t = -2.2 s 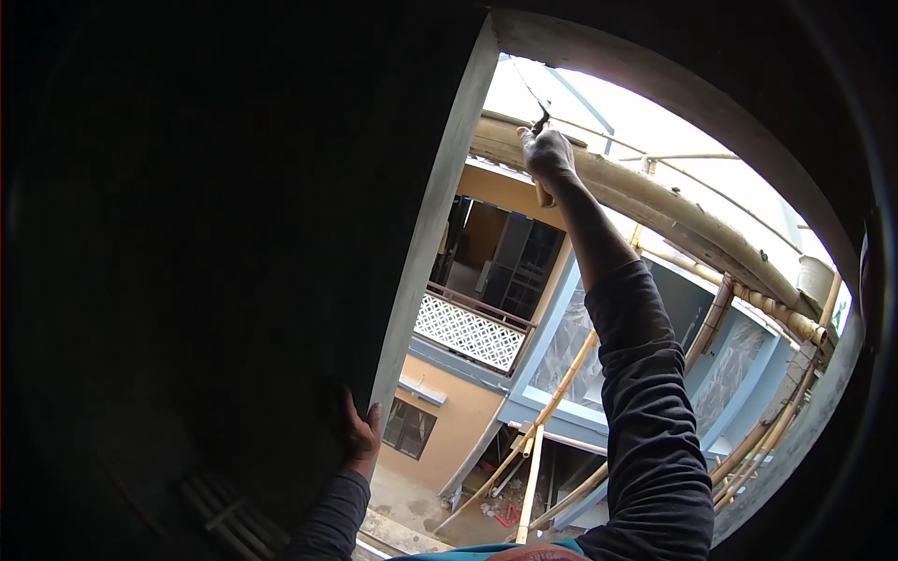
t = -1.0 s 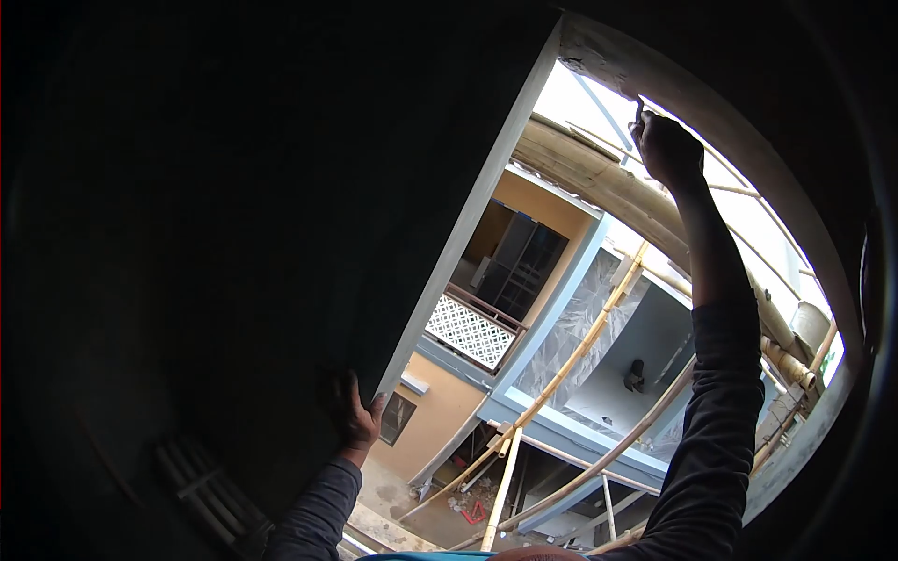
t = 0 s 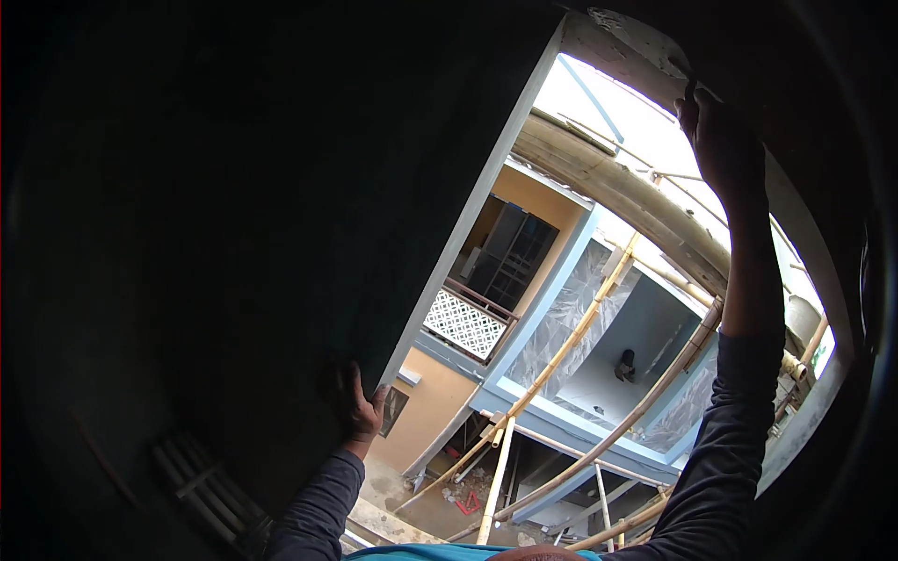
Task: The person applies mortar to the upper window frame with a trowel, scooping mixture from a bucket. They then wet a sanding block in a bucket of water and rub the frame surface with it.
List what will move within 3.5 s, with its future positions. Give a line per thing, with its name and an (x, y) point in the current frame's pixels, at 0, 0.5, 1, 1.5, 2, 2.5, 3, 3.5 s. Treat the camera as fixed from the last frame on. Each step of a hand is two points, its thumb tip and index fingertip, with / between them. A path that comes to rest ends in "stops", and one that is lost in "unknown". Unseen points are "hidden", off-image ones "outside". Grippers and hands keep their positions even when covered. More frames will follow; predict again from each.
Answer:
steel trowel with wooden handle: (657, 53) (623, 65) (629, 84) (693, 118) (599, 80) (689, 146) (657, 98) (690, 133)
right hand: (682, 99)/(696, 100) (654, 90)/(666, 94) (646, 127)/(656, 131) (667, 148)/(668, 150) (592, 109)/(599, 112) (654, 159)/(654, 156) (637, 128)/(640, 131) (670, 166)/(668, 165)

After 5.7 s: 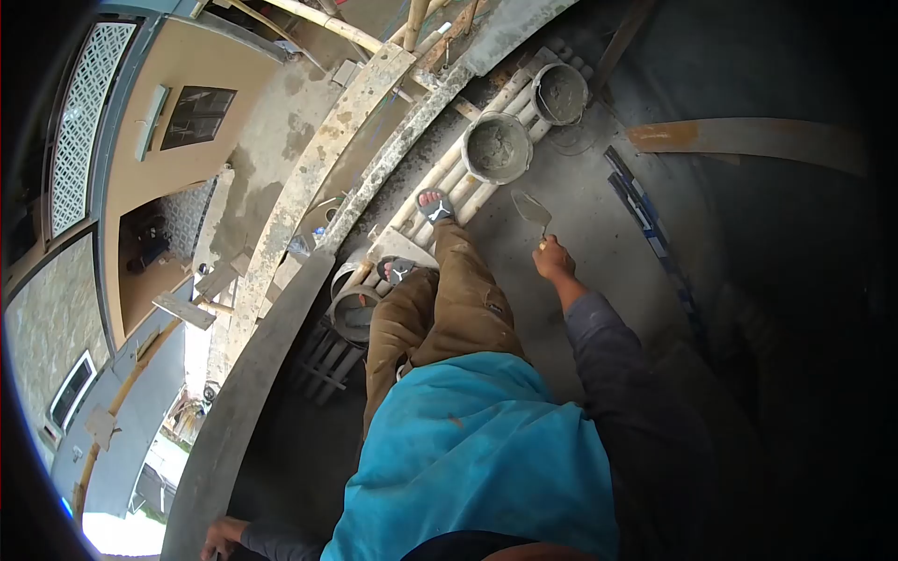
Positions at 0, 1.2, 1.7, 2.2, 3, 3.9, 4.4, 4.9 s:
steel trowel with wooden handle: (535, 213) hidden hidden (473, 161) hidden hidden hidden hidden

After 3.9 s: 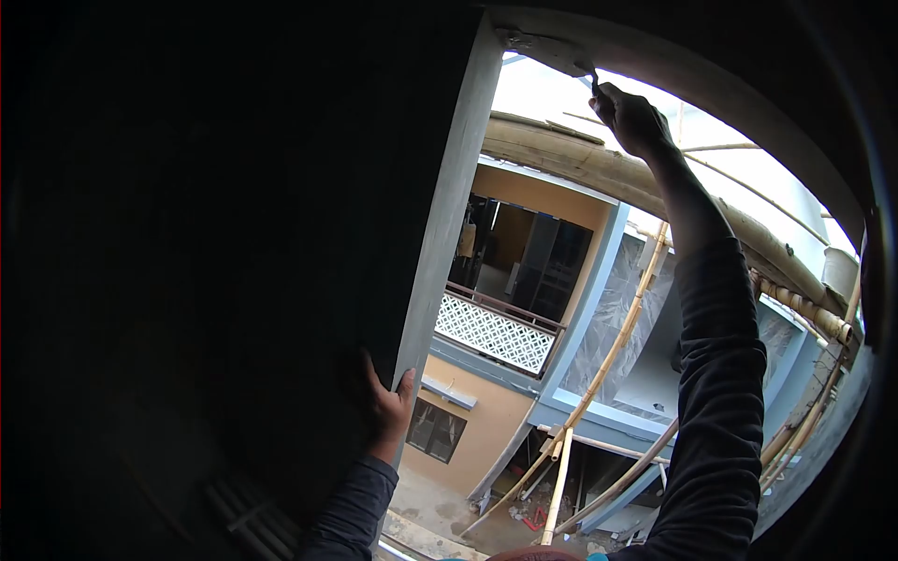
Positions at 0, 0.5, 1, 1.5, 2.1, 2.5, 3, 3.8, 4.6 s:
steel trowel with wooden handle: (564, 58) (572, 62) (563, 19) (560, 51) (568, 31) (563, 56) (578, 47) (553, 52) (615, 80)
right hand: (593, 98)/(596, 89) (605, 104)/(612, 94) (601, 69)/(613, 55) (593, 94)/(605, 85) (598, 84)/(610, 71) (596, 97)/(608, 89) (610, 99)/(617, 87) (559, 95)/(566, 89) (613, 136)/(609, 141)

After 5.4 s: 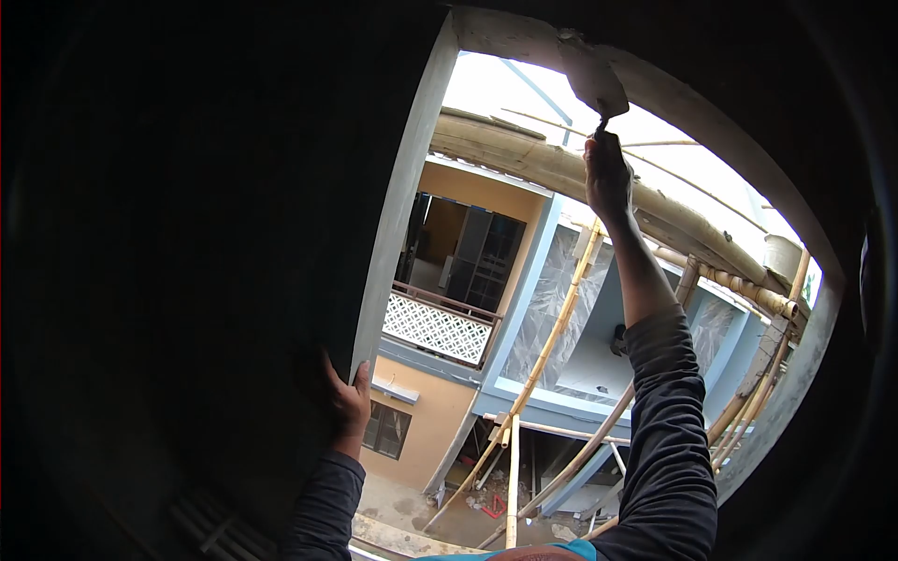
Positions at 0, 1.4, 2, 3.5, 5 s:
steel trowel with wooden handle: (598, 84) (640, 110) (642, 111) (563, 97) (547, 84)
right hand: (587, 139)/(592, 137) (618, 145)/(614, 144) (626, 146)/(621, 147) (584, 132)/(593, 129) (553, 118)/(556, 120)

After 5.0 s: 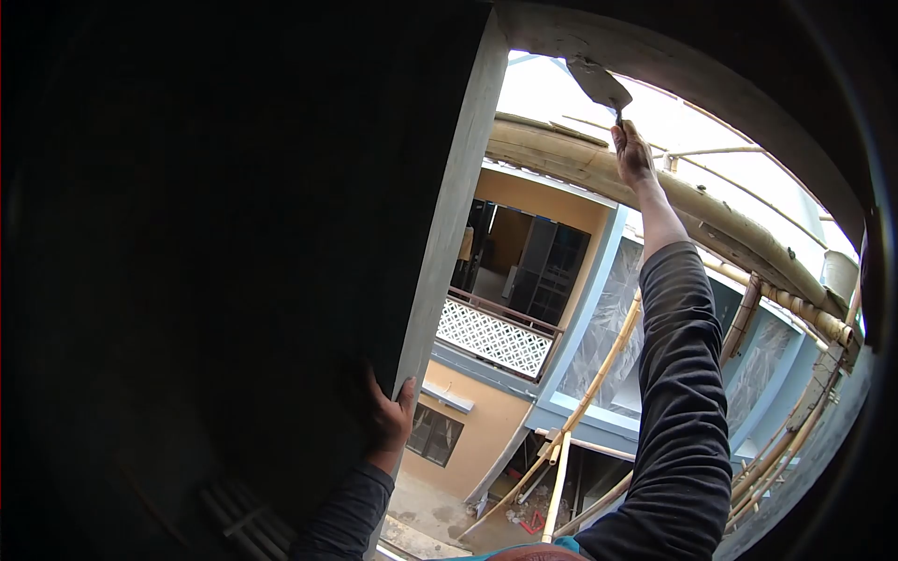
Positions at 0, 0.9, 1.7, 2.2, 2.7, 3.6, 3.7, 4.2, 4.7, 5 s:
steel trowel with wooden handle: (605, 87) (594, 82) (582, 108) (572, 94) (583, 56) (591, 59) (613, 68) (581, 78) (589, 95) (585, 63)
right hand: (614, 124)/(617, 126) (594, 120)/(600, 119) (581, 137)/(599, 137) (580, 126)/(593, 116) (585, 106)/(596, 95) (589, 120)/(584, 131) (605, 129)/(600, 140) (603, 117)/(608, 123) (604, 136)/(610, 137) (594, 102)/(598, 104)

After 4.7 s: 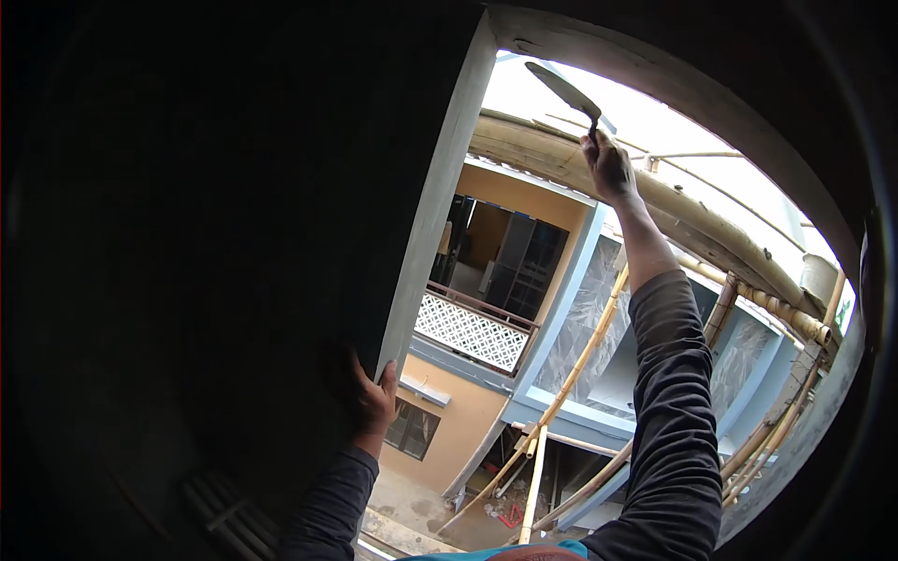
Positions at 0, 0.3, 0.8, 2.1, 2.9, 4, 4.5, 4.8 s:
steel trowel with wooden handle: (572, 95) (573, 65) (736, 152) (746, 153) (684, 117) hidden outside outside
left hand: (391, 362)/(347, 341) (391, 365)/(347, 344) (389, 362)/(344, 341) (381, 356)/(337, 340) (383, 356)/(336, 340) (374, 347)/(305, 333) (371, 329)/(317, 300) (351, 315)/(311, 295)
right hand: (584, 135)/(590, 136) (576, 102)/(581, 105) (715, 177)/(699, 177) (723, 180)/(712, 181) (669, 145)/(664, 147) unknown

